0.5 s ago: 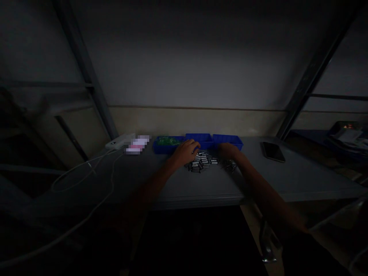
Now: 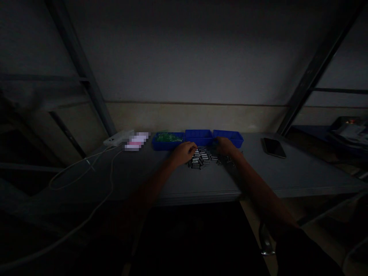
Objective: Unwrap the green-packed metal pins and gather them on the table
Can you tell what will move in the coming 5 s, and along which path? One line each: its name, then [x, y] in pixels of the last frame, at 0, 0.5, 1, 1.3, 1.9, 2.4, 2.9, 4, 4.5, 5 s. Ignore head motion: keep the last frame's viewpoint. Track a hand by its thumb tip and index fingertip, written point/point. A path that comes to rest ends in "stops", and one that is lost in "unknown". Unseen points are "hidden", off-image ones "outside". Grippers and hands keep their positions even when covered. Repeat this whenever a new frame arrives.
small green packet of metal pins: [214, 146] [190, 137] [190, 140] [192, 141] [192, 142] [193, 142] [195, 138] [192, 142] [194, 140] [196, 133]
left hand: [195, 149]/[197, 151] [190, 140]/[188, 141] [191, 140]/[189, 143] [191, 140]/[190, 142] [191, 142]/[191, 143] [191, 143]/[191, 144] [189, 140]/[191, 138] [190, 141]/[189, 143] [186, 143]/[191, 138] [188, 137]/[190, 142]
right hand: [218, 147]/[214, 142] [188, 135]/[192, 139] [194, 137]/[196, 144] [194, 137]/[196, 144] [193, 140]/[193, 145] [193, 140]/[194, 145] [197, 130]/[192, 141] [191, 140]/[194, 146] [198, 131]/[196, 134] [201, 134]/[200, 129]

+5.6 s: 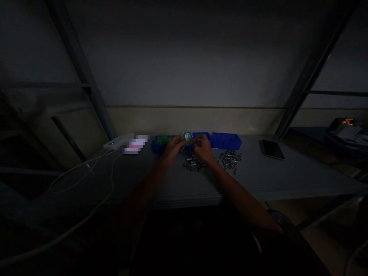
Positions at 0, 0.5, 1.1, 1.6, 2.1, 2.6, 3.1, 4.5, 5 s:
left hand: [187, 140]/[185, 140] [187, 145]/[186, 144] [180, 134]/[186, 145] [185, 139]/[182, 137] [183, 142]/[183, 139] [183, 136]/[186, 145] [185, 141]/[185, 138] [185, 138]/[184, 141] [185, 145]/[190, 142]
right hand: [194, 144]/[190, 144] [192, 137]/[195, 146] [193, 141]/[189, 139] [196, 139]/[193, 137] [194, 138]/[195, 136] [196, 138]/[193, 137] [194, 141]/[191, 142] [193, 136]/[193, 136] [196, 131]/[195, 141]

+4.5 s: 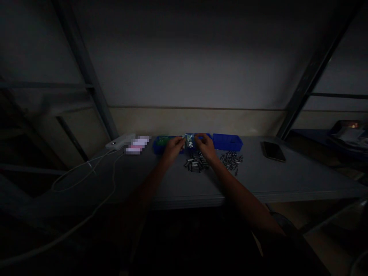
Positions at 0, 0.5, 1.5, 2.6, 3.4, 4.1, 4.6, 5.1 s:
right hand: [195, 137]/[195, 138] [198, 133]/[197, 142] [194, 145]/[190, 144] [195, 140]/[197, 140] [191, 149]/[187, 145] [190, 141]/[193, 146] [193, 144]/[195, 145] [192, 154]/[189, 153]

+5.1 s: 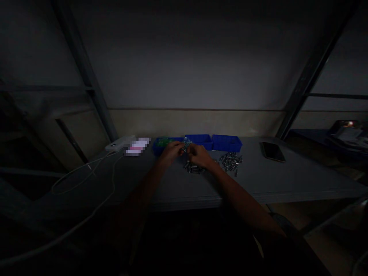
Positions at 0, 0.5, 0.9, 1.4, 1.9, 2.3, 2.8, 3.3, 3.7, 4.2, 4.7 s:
left hand: [185, 144]/[184, 146] [186, 143]/[184, 146] [187, 143]/[186, 141] [185, 147]/[187, 146] [182, 135]/[187, 149] [185, 142]/[186, 143] [182, 142]/[184, 141] [179, 140]/[182, 140] [180, 143]/[184, 142] [180, 137]/[183, 145] [184, 144]/[185, 141]
right hand: [191, 155]/[188, 154] [186, 156]/[190, 156] [192, 138]/[189, 152] [191, 139]/[193, 149] [187, 146]/[185, 145] [193, 149]/[187, 142] [192, 136]/[189, 149] [190, 141]/[191, 145] [192, 142]/[196, 146] [189, 148]/[186, 145] [193, 137]/[190, 150]

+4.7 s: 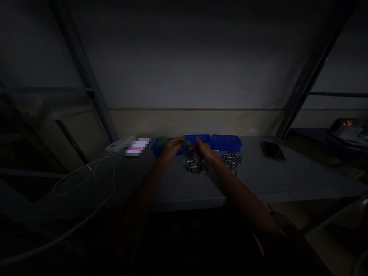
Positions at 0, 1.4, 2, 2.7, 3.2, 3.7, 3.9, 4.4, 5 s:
left hand: [184, 144]/[185, 142] [182, 142]/[184, 141] [186, 140]/[188, 147] [186, 144]/[184, 143] [184, 145]/[186, 146] [179, 136]/[185, 148] [183, 141]/[182, 145] [183, 143]/[186, 141] [179, 138]/[185, 146]
right hand: [193, 137]/[190, 151] [193, 137]/[189, 151] [195, 140]/[194, 141] [193, 145]/[192, 149] [193, 140]/[194, 149] [189, 146]/[186, 146] [191, 149]/[186, 147] [193, 138]/[193, 148] [191, 143]/[189, 144]

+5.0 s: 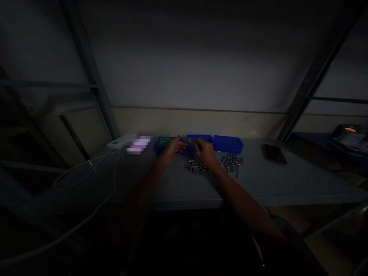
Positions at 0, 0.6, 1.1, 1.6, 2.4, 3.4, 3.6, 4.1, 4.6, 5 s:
small green packet of metal pins: [187, 141] [186, 142] [194, 139] [195, 136] [191, 138] [158, 135] [161, 138] [167, 140] hidden hidden
left hand: [181, 137]/[186, 146] [183, 141]/[184, 141] [183, 139]/[185, 138] [183, 139]/[182, 146] [184, 137]/[182, 145] [159, 135]/[159, 131] [161, 138]/[164, 136] [166, 142]/[170, 140] [170, 144]/[171, 144] [172, 143]/[171, 148]
right hand: [193, 143]/[191, 143] [189, 142]/[188, 149] [198, 138]/[202, 146] [199, 137]/[199, 144] [195, 140]/[194, 143] [193, 145]/[191, 145] [192, 146]/[190, 146] [191, 147]/[190, 147] [191, 148]/[189, 148] [195, 145]/[194, 146]

